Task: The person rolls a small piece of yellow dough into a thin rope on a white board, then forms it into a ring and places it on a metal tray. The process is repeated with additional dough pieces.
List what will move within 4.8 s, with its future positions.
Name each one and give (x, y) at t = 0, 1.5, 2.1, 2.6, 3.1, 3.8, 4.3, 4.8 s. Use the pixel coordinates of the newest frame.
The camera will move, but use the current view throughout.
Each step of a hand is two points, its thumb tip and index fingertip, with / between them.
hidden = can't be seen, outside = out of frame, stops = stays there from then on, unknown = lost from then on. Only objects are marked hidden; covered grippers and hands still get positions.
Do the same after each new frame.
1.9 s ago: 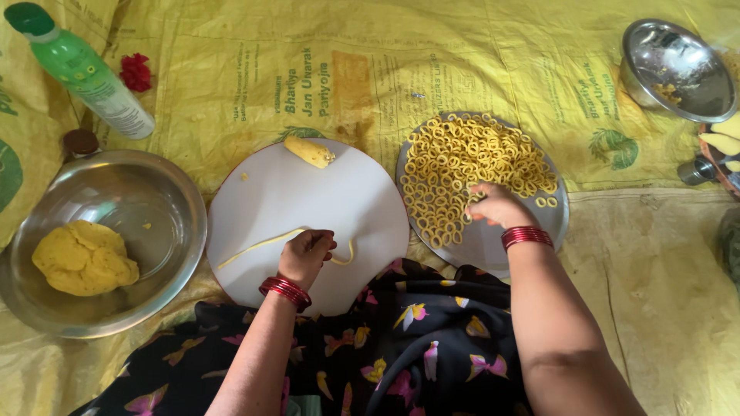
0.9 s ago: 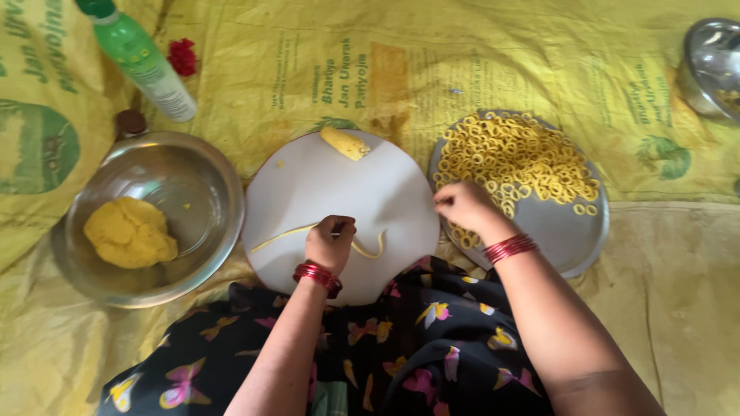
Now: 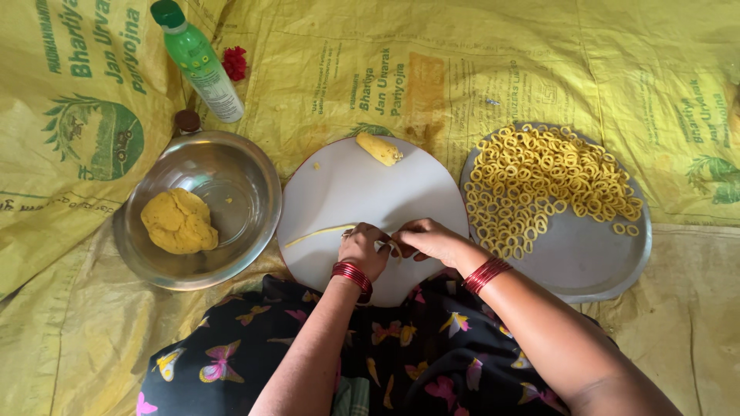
left hand: (388, 248)/(385, 237) (393, 226)/(394, 221) (391, 228)/(393, 223) (388, 221)/(393, 221) (384, 216)/(392, 220) (395, 224)/(392, 210) (392, 226)/(383, 205) (388, 220)/(388, 209)
right hand: (396, 238)/(395, 245) (409, 215)/(405, 211) (406, 226)/(394, 221) (411, 220)/(404, 195) (414, 212)/(402, 207) (405, 222)/(399, 213) (407, 221)/(401, 218) (410, 222)/(401, 195)

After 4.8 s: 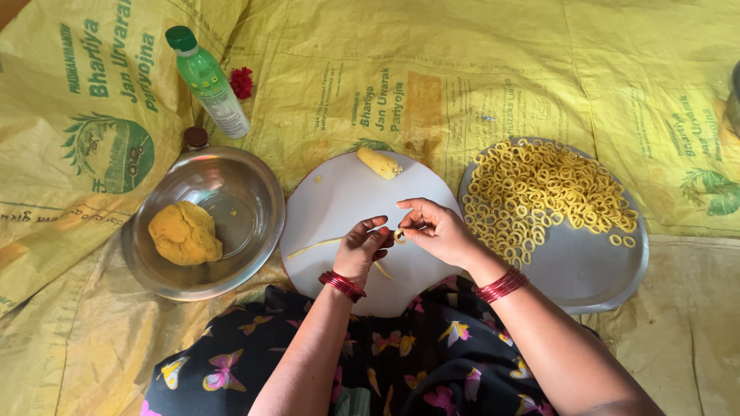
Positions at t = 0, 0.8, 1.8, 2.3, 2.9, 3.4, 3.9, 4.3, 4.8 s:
thin yellow dough rope: (333, 240) (333, 240) (333, 240) (333, 240) (333, 240) (333, 240) (321, 239) (367, 238) (386, 242)
small yellow dough ring: (400, 236) (395, 239) (540, 203) (539, 243) hidden hidden hidden hidden hidden
left hand: (384, 232)/(384, 222) (387, 233)/(384, 223) (382, 229)/(389, 228) (381, 232)/(386, 230) (368, 225)/(369, 222) (351, 204)/(351, 198) (353, 247)/(364, 228) (358, 243)/(358, 235) (376, 238)/(370, 228)
right hand: (406, 235)/(396, 208) (403, 240)/(396, 208) (542, 210)/(547, 187) (546, 244)/(542, 240) (539, 223)/(536, 219) (402, 251)/(408, 242) (388, 261)/(393, 257) (392, 254)/(394, 240) (383, 241)/(385, 234)

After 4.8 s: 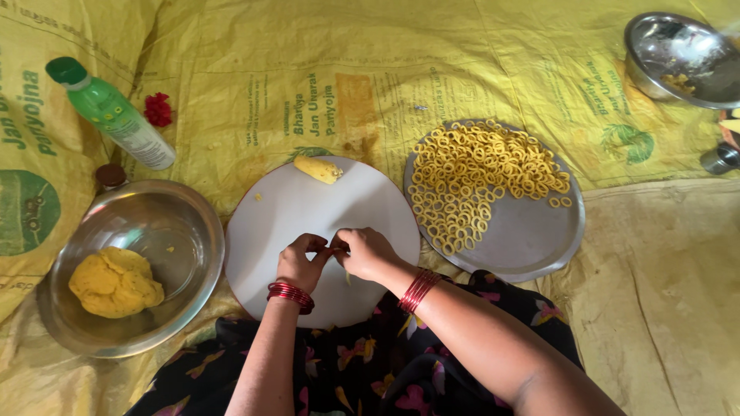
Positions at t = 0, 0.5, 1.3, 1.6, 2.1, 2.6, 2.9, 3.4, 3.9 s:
thin yellow dough rope: (338, 254) (336, 268) (333, 277) stops
left hand: (329, 252)/(322, 242) (332, 254)/(324, 253) (323, 236)/(323, 225) (322, 233)/(326, 229) (330, 239)/(330, 230) (330, 240)/(333, 235) (339, 246)/(337, 239) (340, 247)/(331, 241) (336, 242)/(329, 237)
right hand: (336, 253)/(337, 246) (352, 233)/(351, 230) (358, 233)/(352, 230) (352, 238)/(348, 237) (350, 243)/(346, 236) (347, 245)/(346, 240) (348, 247)/(348, 237) (357, 236)/(338, 221) (360, 237)/(357, 237)

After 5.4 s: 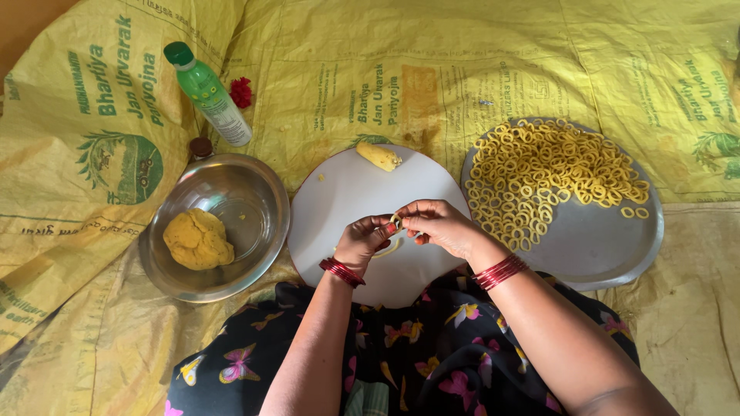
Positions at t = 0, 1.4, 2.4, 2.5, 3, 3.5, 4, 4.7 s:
thin yellow dough rope: (388, 251) (388, 251) (388, 251) (388, 251) (388, 251) (376, 239) (401, 228) (401, 227)
small yellow dough ring: (397, 222) (537, 218) hidden hidden hidden hidden hidden hidden
left hand: (392, 226)/(392, 223) (374, 220)/(380, 218) (373, 223)/(379, 220) (374, 225)/(379, 221) (351, 249)/(351, 238) (358, 257)/(364, 246) (397, 249)/(398, 243) (390, 236)/(391, 233)
right hand: (405, 221)/(399, 218) (533, 216)/(538, 215) (522, 215)/(519, 214) (506, 214)/(500, 208) (410, 242)/(399, 235) (399, 243)/(398, 239) (413, 222)/(409, 217) (419, 233)/(417, 225)

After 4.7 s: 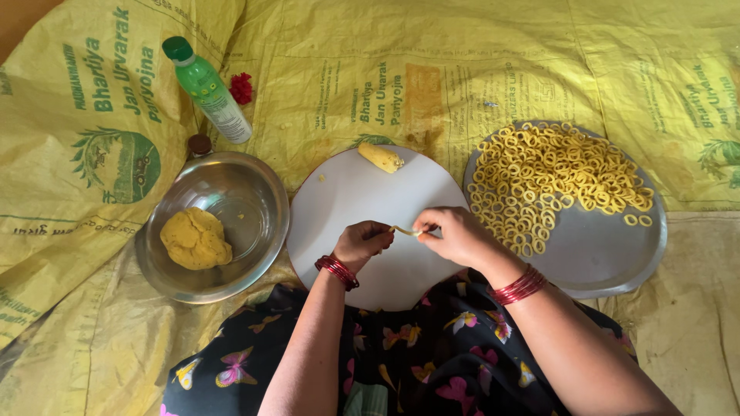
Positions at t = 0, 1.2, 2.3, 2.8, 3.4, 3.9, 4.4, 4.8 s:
thin yellow dough rope: (402, 230) (395, 253) stops
right hand: (419, 236)/(418, 227) (409, 227)/(406, 224) (411, 234)/(408, 217) (413, 232)/(407, 212) (416, 220)/(409, 205) (413, 229)/(404, 210) (409, 240)/(399, 220) (415, 229)/(404, 223)

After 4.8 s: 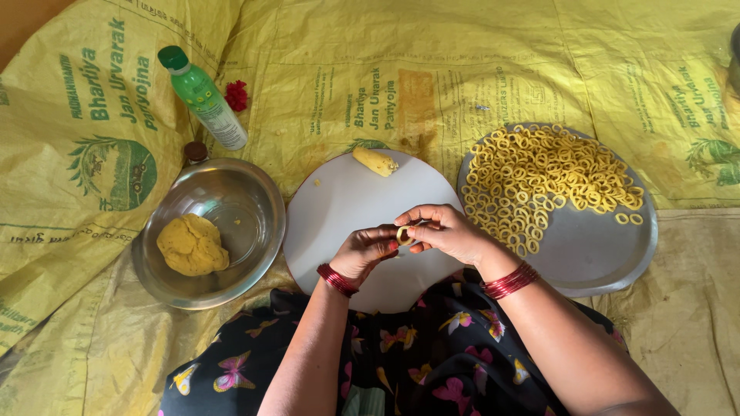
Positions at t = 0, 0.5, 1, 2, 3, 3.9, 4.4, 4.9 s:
thin yellow dough rope: (387, 253) (387, 253) (387, 253) (387, 253) (387, 253) (387, 253) (387, 253) (354, 254)
small yellow dough ring: (404, 236) (402, 235) (399, 238) (398, 233) (528, 221) hidden hidden hidden
left hand: (391, 242)/(401, 233) (384, 233)/(396, 228) (388, 234)/(394, 232) (380, 223)/(394, 229) (377, 233)/(375, 227) (365, 248)/(367, 235) (362, 252)/(358, 248) (360, 258)/(365, 250)
right hand: (410, 231)/(399, 225) (412, 226)/(400, 223) (408, 232)/(399, 221) (407, 231)/(397, 212) (523, 216)/(526, 203) (497, 215)/(507, 215) (418, 231)/(417, 222) (389, 250)/(385, 247)

